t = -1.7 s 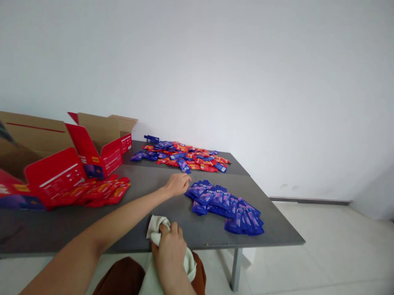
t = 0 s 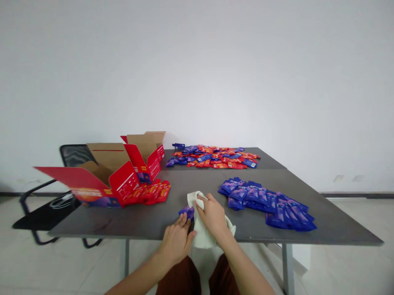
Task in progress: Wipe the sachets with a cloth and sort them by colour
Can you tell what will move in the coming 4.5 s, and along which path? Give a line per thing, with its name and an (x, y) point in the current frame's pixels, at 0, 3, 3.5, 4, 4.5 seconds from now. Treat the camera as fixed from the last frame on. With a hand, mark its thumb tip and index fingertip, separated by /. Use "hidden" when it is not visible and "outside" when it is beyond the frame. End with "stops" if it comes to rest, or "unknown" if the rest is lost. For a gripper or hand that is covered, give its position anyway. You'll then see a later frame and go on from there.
white cloth: (202, 223) (202, 240) (208, 246) (208, 240) (206, 238)
blue sachet: (187, 213) (193, 199) (194, 200) (202, 177) (246, 179)
left hand: (192, 229)/(191, 220) (166, 204)/(171, 202) (195, 204)/(186, 200) (200, 172)/(201, 176) (248, 175)/(243, 179)
right hand: (198, 204)/(197, 199) (195, 222)/(194, 217) (207, 230)/(207, 220) (206, 232)/(207, 221) (206, 234)/(207, 222)

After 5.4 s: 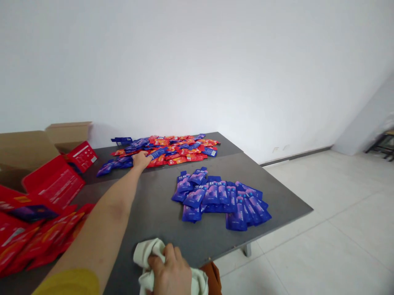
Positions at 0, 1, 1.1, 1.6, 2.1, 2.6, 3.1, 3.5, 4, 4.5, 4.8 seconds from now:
white cloth: (151, 261) outside outside (126, 292) (124, 291) (125, 290) (131, 283) outside (157, 258) outside (148, 249)
blue sachet: (157, 153) (142, 182) (140, 218) (136, 240) (141, 234) (138, 234) (112, 258) (130, 241) (120, 250) (118, 255) (116, 259)
left hand: (154, 155)/(149, 154) (137, 188)/(134, 180) (129, 227)/(131, 218) (113, 269)/(114, 260) (114, 254)/(114, 255) (115, 254)/(111, 261) (112, 255)/(111, 258) (113, 255)/(113, 258) (103, 265)/(105, 262) (93, 294)/(112, 281) (97, 292)/(116, 269)
right hand: (148, 281)/(151, 263) (153, 269)/(152, 262) (147, 271)/(146, 269) (116, 259)/(127, 251) (114, 260)/(130, 250) (118, 254)/(129, 246) (121, 248)/(134, 239) (103, 278)/(113, 263) (143, 226)/(160, 222) (97, 266)/(117, 254) (141, 225)/(152, 218)

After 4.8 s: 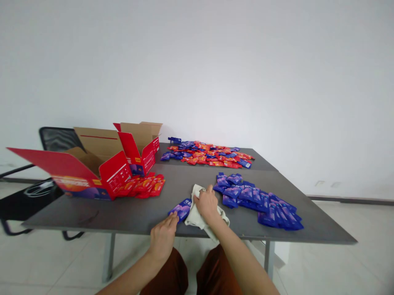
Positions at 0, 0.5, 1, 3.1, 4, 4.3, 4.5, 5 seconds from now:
white cloth: (198, 214) (202, 226) (195, 240) (200, 205) (189, 231) (193, 211) (196, 209) (199, 208)
blue sachet: (181, 210) (184, 203) (218, 169) hidden hidden hidden hidden hidden
blue sachet: hidden hidden hidden hidden (198, 198) (182, 210) stops
left hand: (172, 222)/(179, 217) (175, 210)/(178, 210) (212, 175)/(215, 172) (189, 156)/(188, 156) (182, 214)/(182, 217) (178, 216)/(182, 215) (171, 215)/(179, 210) (174, 214)/(180, 211)
right hand: (195, 196)/(201, 196) (198, 205)/(201, 205) (197, 220)/(198, 216) (200, 211)/(199, 209) (186, 207)/(190, 211) (190, 195)/(195, 195) (192, 196)/(196, 196) (194, 194)/(199, 194)

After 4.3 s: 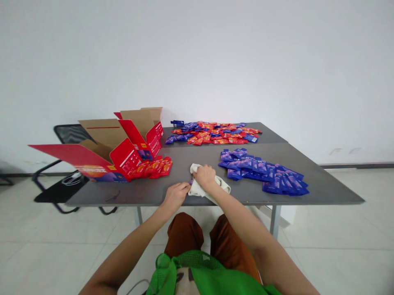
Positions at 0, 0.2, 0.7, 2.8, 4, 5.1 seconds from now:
white cloth: (200, 186) (203, 184) (206, 184) (192, 202) (193, 208) (204, 209)
blue sachet: (190, 186) (192, 184) (192, 184) (182, 188) hidden hidden
left hand: (187, 191)/(191, 190) (181, 190)/(187, 186) (183, 190)/(188, 187) (183, 180)/(183, 187) unknown
right hand: (196, 173)/(201, 172) (198, 173)/(202, 173) (200, 172)/(205, 171) (184, 184)/(188, 180) (188, 192)/(197, 189) (203, 191)/(207, 188)

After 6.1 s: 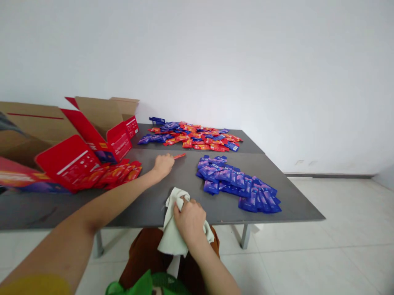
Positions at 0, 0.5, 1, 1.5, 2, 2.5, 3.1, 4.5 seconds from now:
white cloth: (174, 225) (163, 213) (169, 214) (170, 212) (168, 235) (182, 217) (166, 211) (167, 211)
red sachet: (179, 157) (169, 174) (155, 200) (154, 200) (162, 197) (169, 192) (151, 208) (100, 157)
left hand: (169, 163)/(171, 161) (146, 206)/(152, 205) (130, 217)/(152, 209) (137, 212)/(148, 208) (142, 216)/(149, 215) (160, 200)/(166, 186) (162, 198)/(167, 195) (82, 173)/(75, 154)
right hand: (178, 204)/(183, 201) (164, 189)/(172, 193) (169, 190)/(179, 185) (168, 191)/(177, 188) (163, 209)/(169, 203) (187, 194)/(190, 199) (163, 186)/(171, 184) (173, 188)/(185, 186)

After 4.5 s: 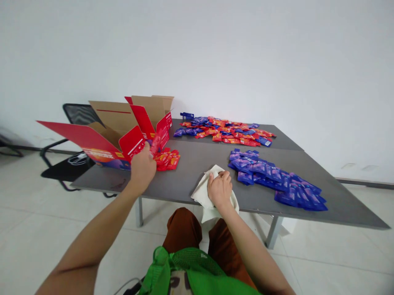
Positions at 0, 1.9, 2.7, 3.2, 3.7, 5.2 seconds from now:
white cloth: (206, 193) (208, 192) (200, 200) (200, 203) (198, 210) (215, 182)
red sachet: hidden hidden (192, 188) (187, 198) (203, 175) (193, 171)
right hand: (212, 174)/(220, 174) (211, 180)/(214, 178) (206, 175)/(210, 176) (197, 182)/(200, 181) (185, 192)/(186, 183) (222, 166)/(224, 163)

